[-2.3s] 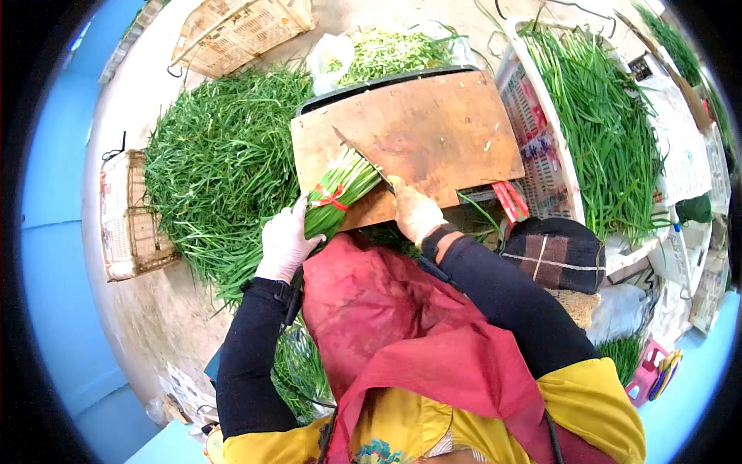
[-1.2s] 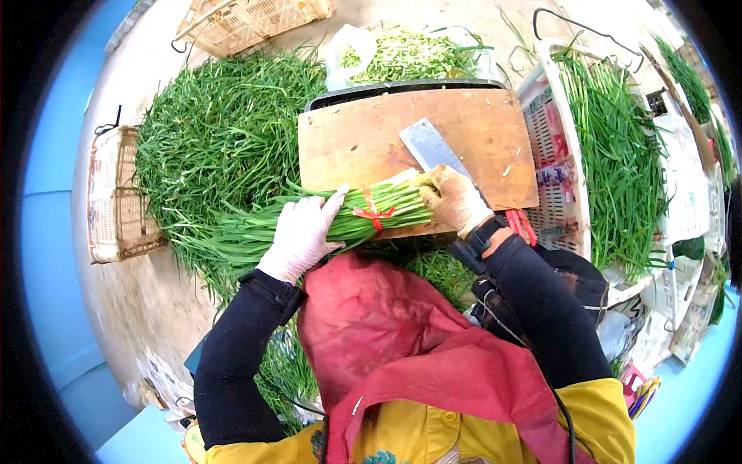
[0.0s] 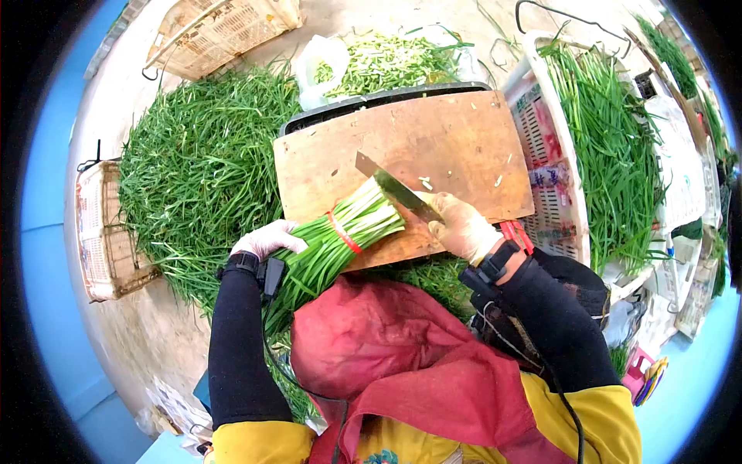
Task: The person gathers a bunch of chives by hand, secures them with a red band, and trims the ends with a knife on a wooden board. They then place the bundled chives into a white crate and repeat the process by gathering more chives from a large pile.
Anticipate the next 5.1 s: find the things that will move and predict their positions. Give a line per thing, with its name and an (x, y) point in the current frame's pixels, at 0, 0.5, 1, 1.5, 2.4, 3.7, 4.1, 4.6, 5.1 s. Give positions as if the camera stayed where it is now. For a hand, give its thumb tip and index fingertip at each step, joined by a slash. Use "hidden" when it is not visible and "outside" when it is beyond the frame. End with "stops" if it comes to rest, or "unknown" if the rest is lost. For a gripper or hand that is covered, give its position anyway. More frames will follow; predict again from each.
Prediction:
chive bundle tied with red band: (322, 247) (296, 240) (138, 391) (189, 457) (611, 384) hidden hidden hidden hidden
steel cleaver with black handle: (401, 194) (417, 193) (421, 198) stops
left hand: (304, 249)/(314, 236) (280, 249)/(282, 223) (146, 410)/(114, 381) outside/(174, 433) (580, 402)/(603, 377) unknown
right hand: (430, 218)/(413, 196) (438, 220)/(442, 180) (478, 258)/(473, 234) unknown

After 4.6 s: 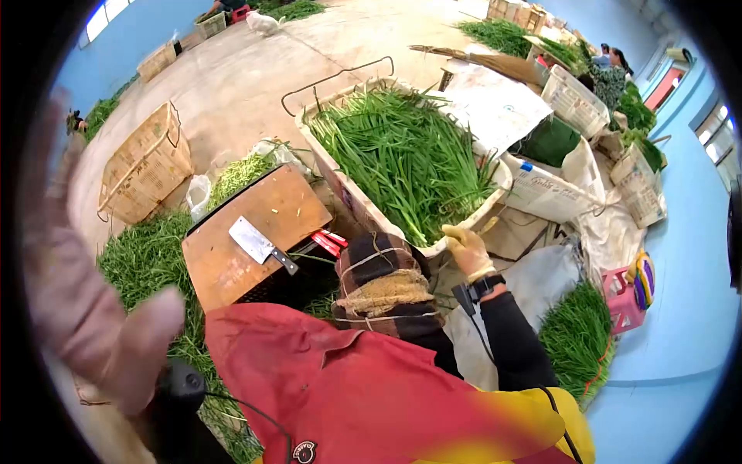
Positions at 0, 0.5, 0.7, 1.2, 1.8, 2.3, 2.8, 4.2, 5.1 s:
handful of loose chives: hidden hidden hidden (462, 169) (470, 177) (464, 181) (463, 180) (460, 172) (493, 128)
left hand: (179, 270)/(61, 127) (272, 288)/(257, 254) (271, 286)/(259, 257) (275, 285)/(263, 257) stops
right hand: (449, 236)/(447, 227) (412, 233)/(416, 236) (451, 204)/(457, 204) (458, 201)/(479, 170) (464, 195)/(481, 181) (442, 204)/(476, 192) (448, 199)/(452, 198) (439, 180)/(435, 183) (494, 162)/(491, 163)

